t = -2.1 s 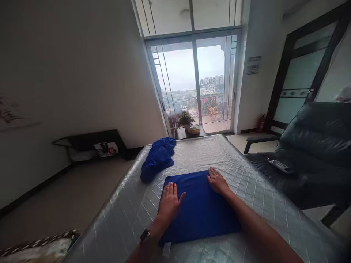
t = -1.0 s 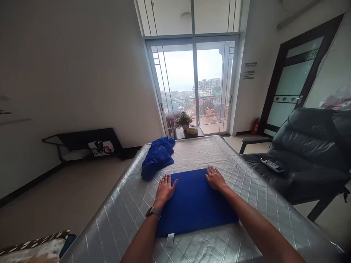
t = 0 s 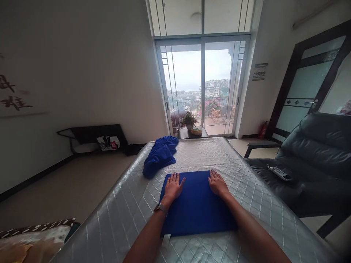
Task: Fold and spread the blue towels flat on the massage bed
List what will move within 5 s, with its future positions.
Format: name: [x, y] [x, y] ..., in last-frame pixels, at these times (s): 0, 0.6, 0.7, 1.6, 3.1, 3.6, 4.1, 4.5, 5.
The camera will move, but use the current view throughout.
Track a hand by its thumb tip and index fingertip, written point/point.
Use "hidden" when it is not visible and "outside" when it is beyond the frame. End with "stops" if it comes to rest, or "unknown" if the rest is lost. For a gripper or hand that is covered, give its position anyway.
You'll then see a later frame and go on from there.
left hand: [185, 179]/[178, 174] [178, 181]/[170, 175] [176, 180]/[170, 175] [177, 189]/[170, 181] [211, 178]/[206, 173] [177, 178]/[170, 173] [193, 174]/[187, 169] [204, 179]/[199, 173] [179, 179]/[174, 173]

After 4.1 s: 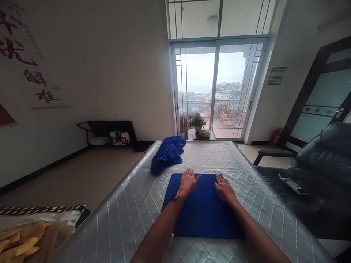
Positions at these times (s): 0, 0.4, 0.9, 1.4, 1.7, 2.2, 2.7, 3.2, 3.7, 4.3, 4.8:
blue square towel with white tag: [201, 204] [201, 204] [201, 204] [200, 204] [198, 205] [199, 204] [199, 204] [199, 204] [198, 203] [194, 215] [199, 202]
left hand: [200, 176]/[194, 170] [210, 182]/[206, 176] [185, 179]/[180, 173] [180, 174]/[178, 173] [174, 174]/[174, 174] [173, 176]/[176, 175] unknown
right hand: [215, 183]/[217, 176] [216, 183]/[217, 176] [215, 181]/[216, 175] [220, 175]/[222, 174] [221, 174]/[222, 175] [222, 173]/[223, 174] [222, 173]/[224, 173] [224, 173]/[225, 172] [236, 169]/[234, 168] [271, 172]/[282, 166] [293, 196]/[308, 191]

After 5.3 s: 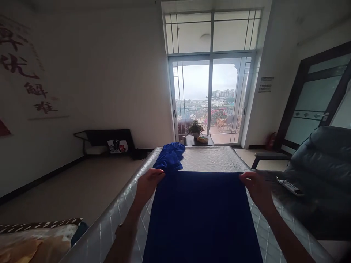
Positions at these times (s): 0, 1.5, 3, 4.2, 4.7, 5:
blue square towel with white tag: [202, 223] [199, 208] stops
left hand: [165, 174]/[163, 173] [173, 179]/[176, 178] [194, 179]/[187, 175] [200, 197]/[193, 187] [209, 220]/[203, 204] [183, 226]/[176, 208]
right hand: [240, 176]/[241, 178] [215, 185]/[217, 178] [217, 192]/[218, 184] [222, 210]/[221, 198] stops

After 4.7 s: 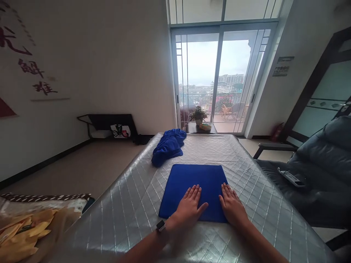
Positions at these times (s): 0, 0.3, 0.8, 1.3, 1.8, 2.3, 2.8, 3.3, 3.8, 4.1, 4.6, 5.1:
left hand: [206, 204]/[201, 189] [180, 208]/[175, 191] [206, 206]/[197, 190] [192, 212]/[189, 195] [182, 214]/[178, 195] [192, 207]/[187, 192] [207, 196]/[203, 182] [180, 199]/[174, 184] [182, 196]/[173, 184] [217, 184]/[211, 175] [187, 179]/[179, 171] [184, 180]/[175, 172]
right hand: [221, 196]/[222, 185] [221, 196]/[221, 185] [221, 216]/[224, 201] [221, 215]/[224, 201] [220, 207]/[221, 195] [217, 193]/[220, 183] [218, 193]/[220, 183] [217, 192]/[219, 182] [216, 183]/[219, 175] [218, 184]/[218, 176] [217, 184]/[219, 175] [214, 172]/[216, 166]

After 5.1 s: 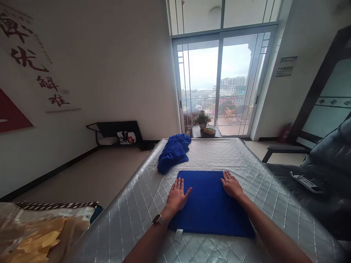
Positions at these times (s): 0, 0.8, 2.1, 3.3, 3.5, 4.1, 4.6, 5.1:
left hand: [191, 187]/[181, 179] [204, 175]/[197, 170] [223, 189]/[216, 180] [230, 223]/[225, 201] [197, 220]/[196, 202] [202, 231]/[205, 210] [210, 228]/[211, 209] [186, 226]/[187, 209]
right hand: [222, 179]/[223, 172] [222, 179]/[224, 172] [224, 187]/[225, 178] [234, 220]/[233, 205] [233, 220]/[233, 205] [232, 228]/[232, 212] stops

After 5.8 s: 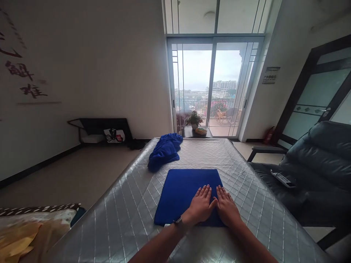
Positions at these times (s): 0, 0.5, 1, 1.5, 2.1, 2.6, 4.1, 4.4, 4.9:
left hand: [215, 202]/[212, 189] [175, 204]/[171, 190] [175, 205]/[169, 191] [209, 186]/[204, 178] [179, 181]/[171, 175] [179, 182]/[171, 175] [185, 173]/[179, 168] [216, 185]/[211, 177] [173, 187]/[167, 179]
right hand: [215, 199]/[216, 188] [214, 199]/[216, 188] [210, 182]/[213, 175] [211, 183]/[213, 175] [210, 182]/[213, 175] [210, 176]/[212, 170] [211, 184]/[213, 176] stops

